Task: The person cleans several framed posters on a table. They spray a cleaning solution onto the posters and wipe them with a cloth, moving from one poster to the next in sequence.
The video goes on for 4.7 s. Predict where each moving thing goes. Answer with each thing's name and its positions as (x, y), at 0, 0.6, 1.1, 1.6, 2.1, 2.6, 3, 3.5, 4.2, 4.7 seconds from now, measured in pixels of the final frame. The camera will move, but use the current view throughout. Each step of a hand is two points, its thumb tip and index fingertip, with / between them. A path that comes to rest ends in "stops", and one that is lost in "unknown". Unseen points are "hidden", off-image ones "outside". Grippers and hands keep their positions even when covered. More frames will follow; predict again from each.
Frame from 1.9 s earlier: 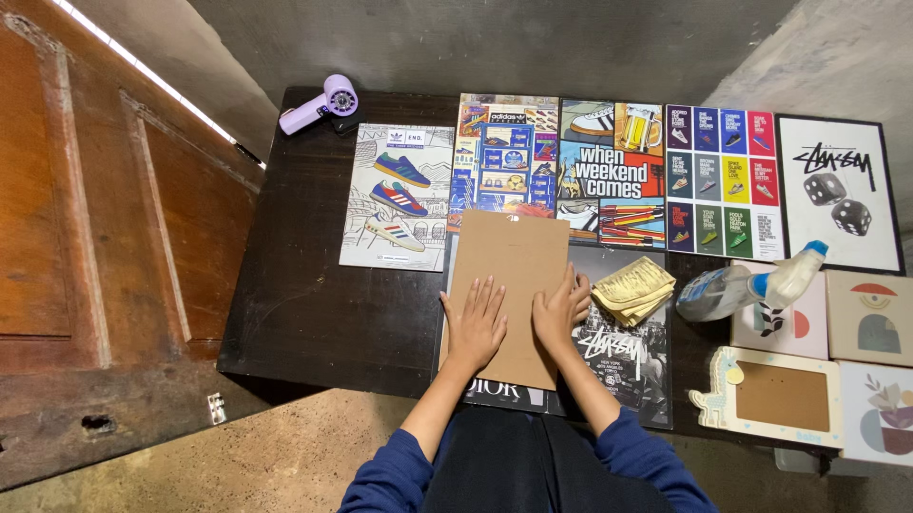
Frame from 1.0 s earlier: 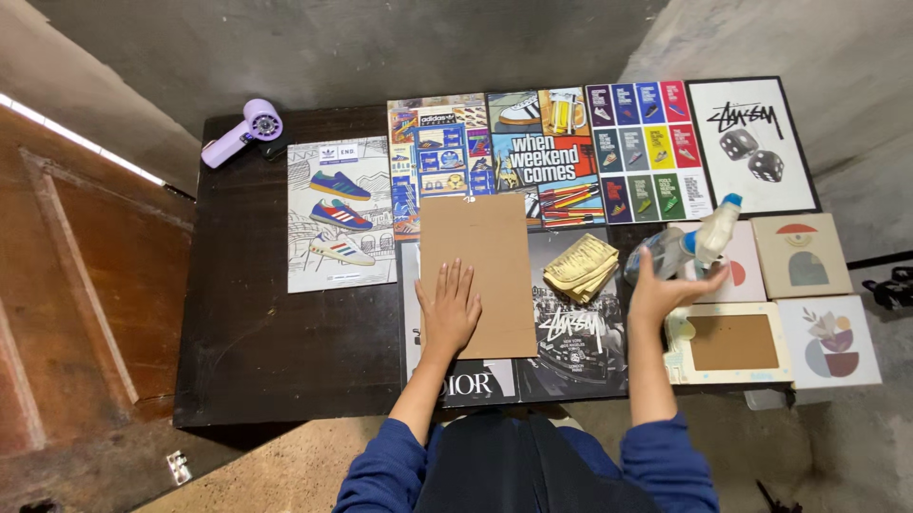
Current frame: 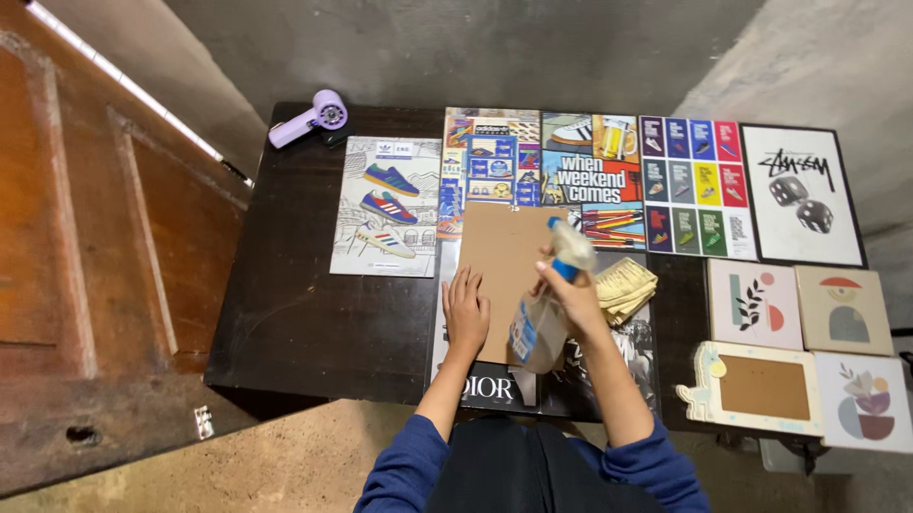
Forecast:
clear spray bottle with blue nozzle: (551, 302) (509, 296) (559, 293) (552, 315) (524, 347) (574, 372) (553, 403) (562, 385) (603, 283) (721, 267)
left hand: (480, 297)/(476, 273) (481, 298)/(473, 271) (480, 297)/(472, 270) (480, 296)/(473, 270) (474, 295)/(469, 270) (453, 293)/(454, 270) (448, 290)/(452, 270) (451, 287)/(456, 269) (471, 289)/(471, 268) (499, 298)/(504, 271)
right hand: (541, 269)/(547, 250) (492, 257)/(498, 260) (548, 259)/(554, 253) (536, 278)/(538, 281) (494, 313)/(503, 311) (542, 341)/(547, 327) (513, 377)/(510, 358) (525, 359)/(523, 339) (582, 263)/(587, 247) (706, 245)/(742, 234)

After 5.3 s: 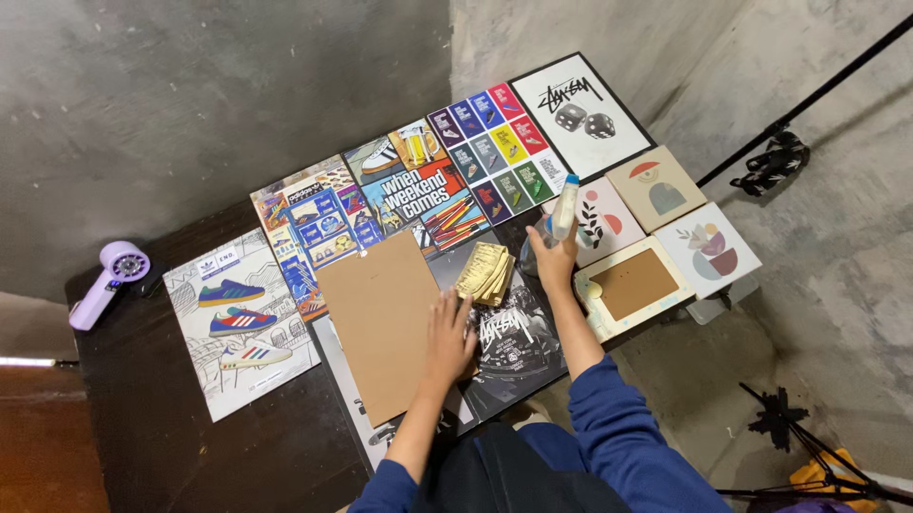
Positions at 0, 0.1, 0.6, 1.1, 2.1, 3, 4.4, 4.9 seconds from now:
folded yellow cloth: (485, 272) (485, 272) (485, 272) (482, 264) (424, 299) (443, 315) (388, 271) (448, 387)
left hand: (473, 328)/(468, 294) (480, 333)/(477, 295) (478, 332)/(475, 292) (393, 344)/(369, 317) (385, 362)/(363, 340) stops
right hand: (530, 229)/(557, 212) (528, 231)/(555, 212) (516, 293)/(529, 260) (489, 290)/(470, 270) (437, 309)/(410, 291) (460, 316)/(462, 279) (397, 285)/(372, 271) (464, 411)/(437, 391)

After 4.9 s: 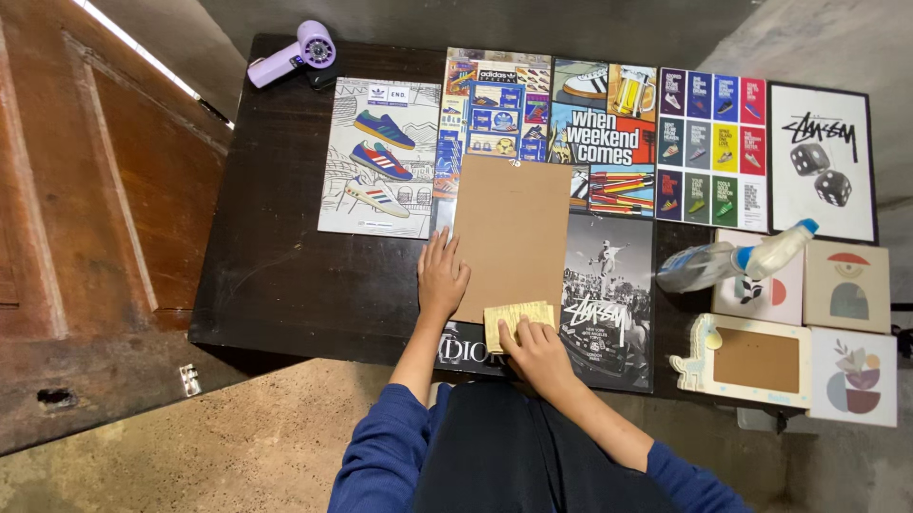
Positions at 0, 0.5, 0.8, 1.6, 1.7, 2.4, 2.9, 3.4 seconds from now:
folded yellow cloth: (518, 325) (529, 249) (539, 229) (516, 233) (525, 212) (538, 189) stops
left hand: (463, 263)/(455, 234) (465, 264)/(457, 234) (465, 264)/(456, 233) (472, 267)/(464, 233) (477, 270)/(471, 236) (490, 271)/(486, 237) stops
right hand: (513, 353)/(503, 322) (524, 268)/(514, 243) (526, 258)/(541, 219) (495, 289)/(491, 269) (502, 278)/(510, 245) (504, 269)/(522, 235) stops

